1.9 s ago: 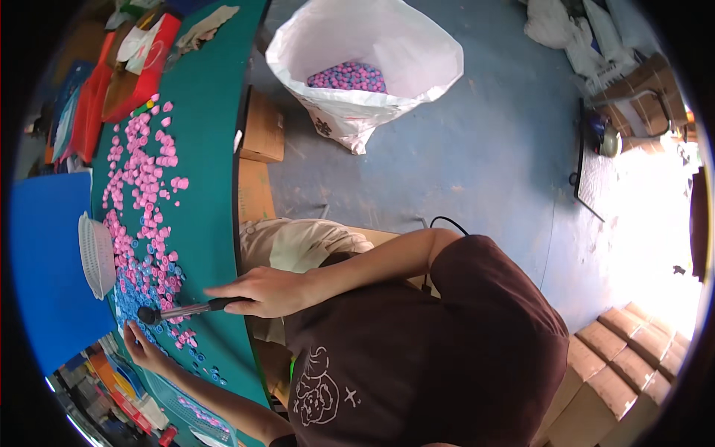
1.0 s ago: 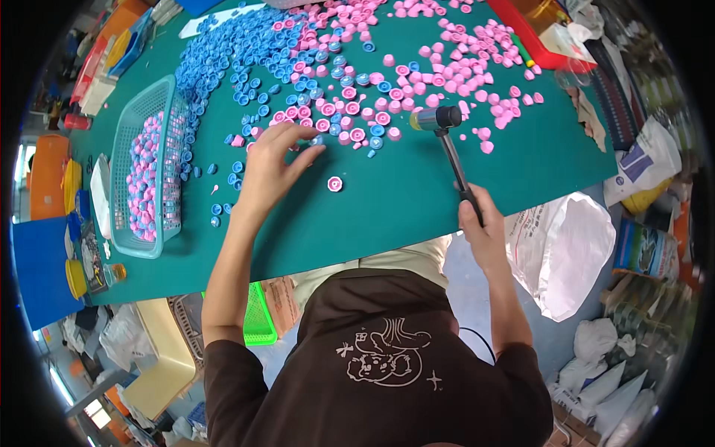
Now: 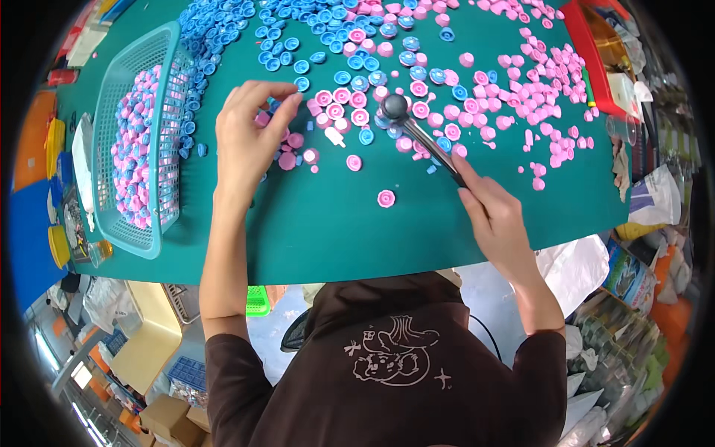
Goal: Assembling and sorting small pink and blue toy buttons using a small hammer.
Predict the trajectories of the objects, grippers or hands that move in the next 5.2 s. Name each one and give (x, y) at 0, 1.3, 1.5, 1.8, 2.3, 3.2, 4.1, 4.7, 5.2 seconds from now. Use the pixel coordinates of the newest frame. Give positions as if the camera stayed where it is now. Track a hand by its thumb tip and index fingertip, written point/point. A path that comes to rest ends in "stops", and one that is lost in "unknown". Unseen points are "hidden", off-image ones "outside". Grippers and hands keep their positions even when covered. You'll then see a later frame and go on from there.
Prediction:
small black-handled mallet: (425, 141) (462, 137) (457, 134) (452, 135) (439, 144) (453, 131) (422, 138) (390, 130) (433, 74)
blue toy button cap: (302, 84) (339, 61) (341, 57) (341, 62) (359, 118) (362, 118) (362, 118) (362, 118) hidden
blue toy button cap: hidden hidden hidden hidden (274, 92) (274, 92) (334, 112) (335, 114) hidden
left hand: (299, 101)/(295, 91) (334, 65)/(327, 53) (342, 63)/(334, 51) (347, 69)/(337, 55) (359, 131)/(360, 110) (275, 79)/(271, 69) (332, 122)/(332, 102) (264, 65)/(261, 58) (246, 50)/(252, 33)
right hand: (463, 197)/(458, 163) (481, 195)/(481, 161) (480, 195)/(479, 160) (477, 198)/(477, 163) (465, 199)/(465, 165) (474, 187)/(475, 152) (449, 192)/(449, 155) (433, 177)/(425, 140) (442, 163)/(463, 126)

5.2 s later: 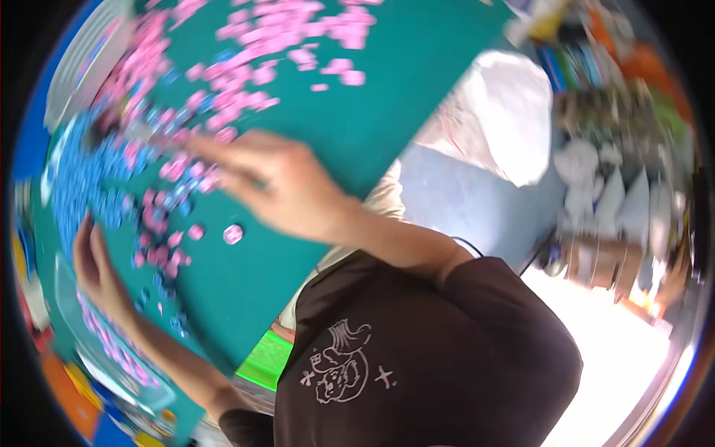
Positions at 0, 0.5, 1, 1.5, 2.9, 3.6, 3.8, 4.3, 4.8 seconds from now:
small black-handled mallet: (156, 136) (283, 200) (316, 97) (349, 132) (337, 154) stops
black waist bag with strap: hidden hidden hidden hidden (339, 348) (379, 352) (424, 357) (523, 275) (514, 205)
left hand: (94, 230)/(90, 215) (259, 185)/(275, 123) (309, 131)/(297, 116) (315, 167)/(299, 147) (347, 329)/(356, 313) (320, 380)/(325, 380) (357, 342)/(369, 343) (545, 288)/(556, 290) (539, 169)/(547, 173)
right hand: (221, 180)/(204, 140) (297, 247)/(301, 200) (419, 192)/(422, 177) (495, 164)/(493, 152) (550, 188)/(547, 184) (547, 225)/(543, 222) (542, 236)/(539, 234) (560, 231)/(558, 233) (533, 203)/(532, 204)

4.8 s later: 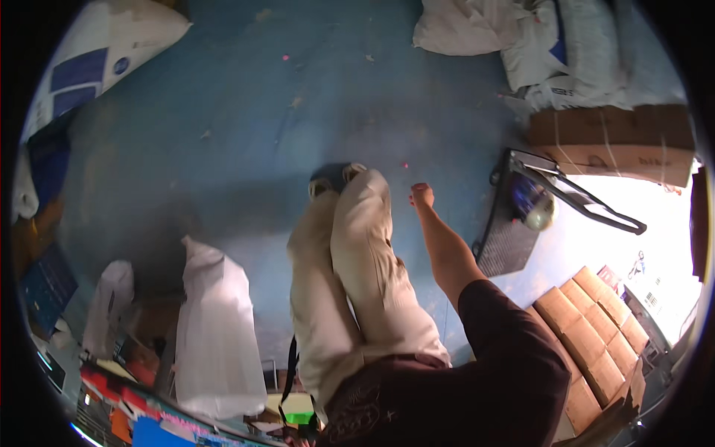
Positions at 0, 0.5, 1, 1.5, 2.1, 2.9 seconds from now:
black waist bag with strap: (294, 369) (300, 341) (340, 302) (372, 384) outside (305, 429)
pink toy button: (404, 165) (372, 122) hidden hidden hidden hidden
left hand: (253, 391)/(257, 396) (266, 351)/(271, 356) (334, 370)/(340, 373) (365, 442)/(364, 440) outside (328, 442)/(321, 435)
right hand: (411, 186)/(412, 185) (377, 119)/(376, 121) (291, 53)/(298, 49) (297, 212)/(305, 201) (229, 327)/(233, 331) (159, 380)/(164, 384)

